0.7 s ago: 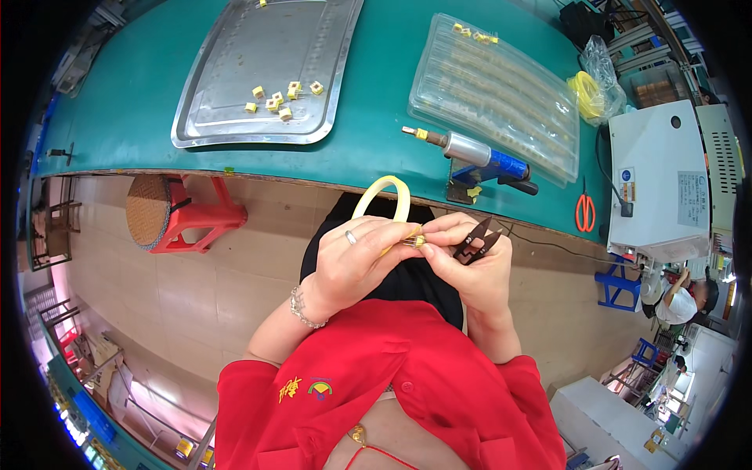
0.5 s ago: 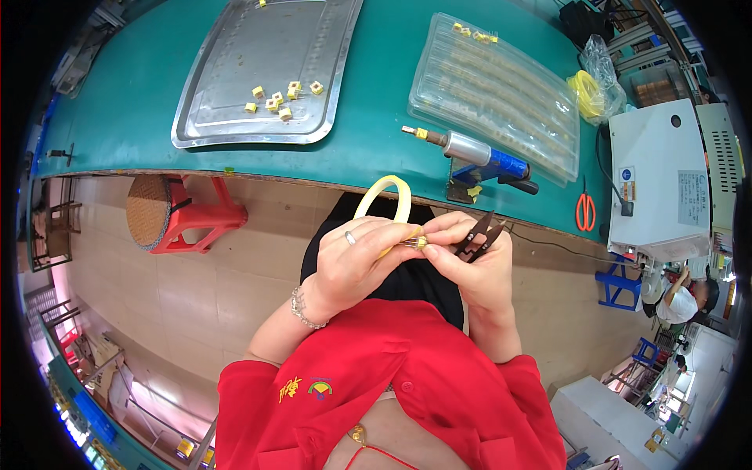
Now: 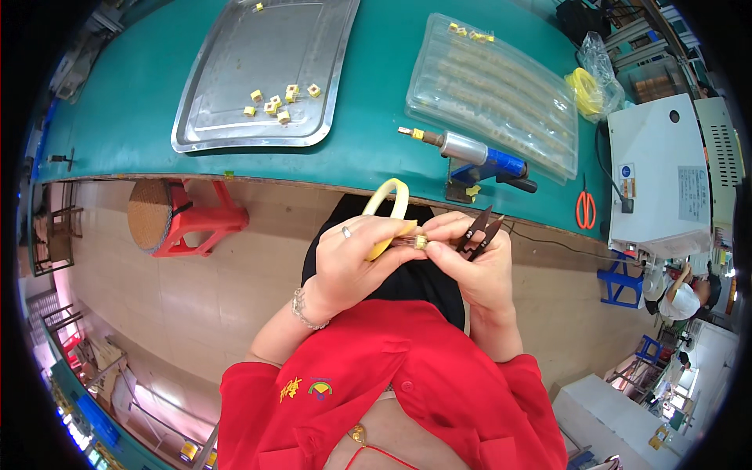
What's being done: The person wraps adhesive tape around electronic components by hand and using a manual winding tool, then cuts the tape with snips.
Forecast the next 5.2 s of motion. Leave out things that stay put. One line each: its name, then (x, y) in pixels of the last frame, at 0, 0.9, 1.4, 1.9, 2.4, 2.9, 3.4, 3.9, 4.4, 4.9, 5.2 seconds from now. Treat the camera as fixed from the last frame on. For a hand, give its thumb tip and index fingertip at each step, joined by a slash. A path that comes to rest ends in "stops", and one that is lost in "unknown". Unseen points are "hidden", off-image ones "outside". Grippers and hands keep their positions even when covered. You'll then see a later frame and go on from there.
yellow tape roll: (385, 214) (371, 209) (367, 198) (356, 194) (356, 199) (360, 201) (359, 200) (358, 201) (358, 204) (346, 200) (346, 198)
small yellow component with wire leads: (419, 242) (385, 222) (394, 209) (390, 206) (393, 211) (397, 214) (396, 213) (396, 213) (395, 219) (374, 213) (364, 211)
dark thread snips: (478, 235) hidden hidden (483, 277) (432, 272) (432, 270) (430, 268) (432, 268) (522, 244) (583, 224) (570, 232)
orange-handled scissors: (585, 206) (577, 202) (588, 222) (457, 287) (416, 279) (417, 277) (414, 275) (414, 275) (411, 273) (576, 209) (586, 195)
left hand: (416, 250)/(405, 224) (386, 233)/(371, 195) (396, 221)/(379, 184) (389, 217)/(368, 184) (390, 221)/(370, 187) (389, 222)/(374, 194) (388, 223)/(372, 198) (387, 224)/(371, 201) (387, 228)/(371, 204) (377, 225)/(350, 191) (366, 223)/(344, 188)
right hand: (432, 249)/(431, 232) (574, 207)/(580, 205) (585, 222)/(588, 218) (442, 294)/(441, 280) (403, 289)/(406, 282) (402, 283)/(406, 279) (398, 284)/(405, 279) (392, 285)/(409, 279) (388, 284)/(411, 275) (570, 200)/(570, 200) (582, 194)/(585, 198)

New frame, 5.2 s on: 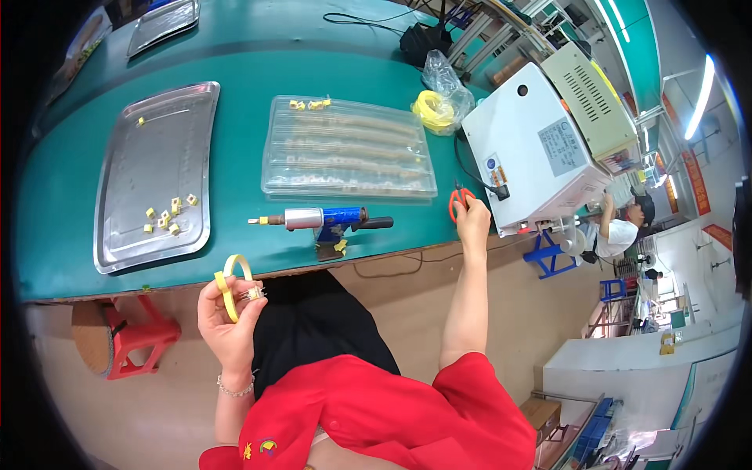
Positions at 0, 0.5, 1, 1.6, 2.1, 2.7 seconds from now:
yellow tape roll: (236, 286) (255, 285) (260, 292) stops
small yellow component with wire leads: (254, 293) (284, 292) (293, 299) stops
dark thread snips: (443, 243) (412, 270) (342, 294) (344, 293) (337, 286) (336, 283)
orange-handled scissors: (461, 201) (444, 207) stops
left hand: (259, 301)/(231, 278) (284, 302)/(260, 279) (289, 306)/(272, 291) (296, 308)/(279, 294) stops
right hand: (458, 202)/(463, 203) (368, 274)/(363, 260) (306, 307)/(299, 295) (308, 308)/(306, 300) stops

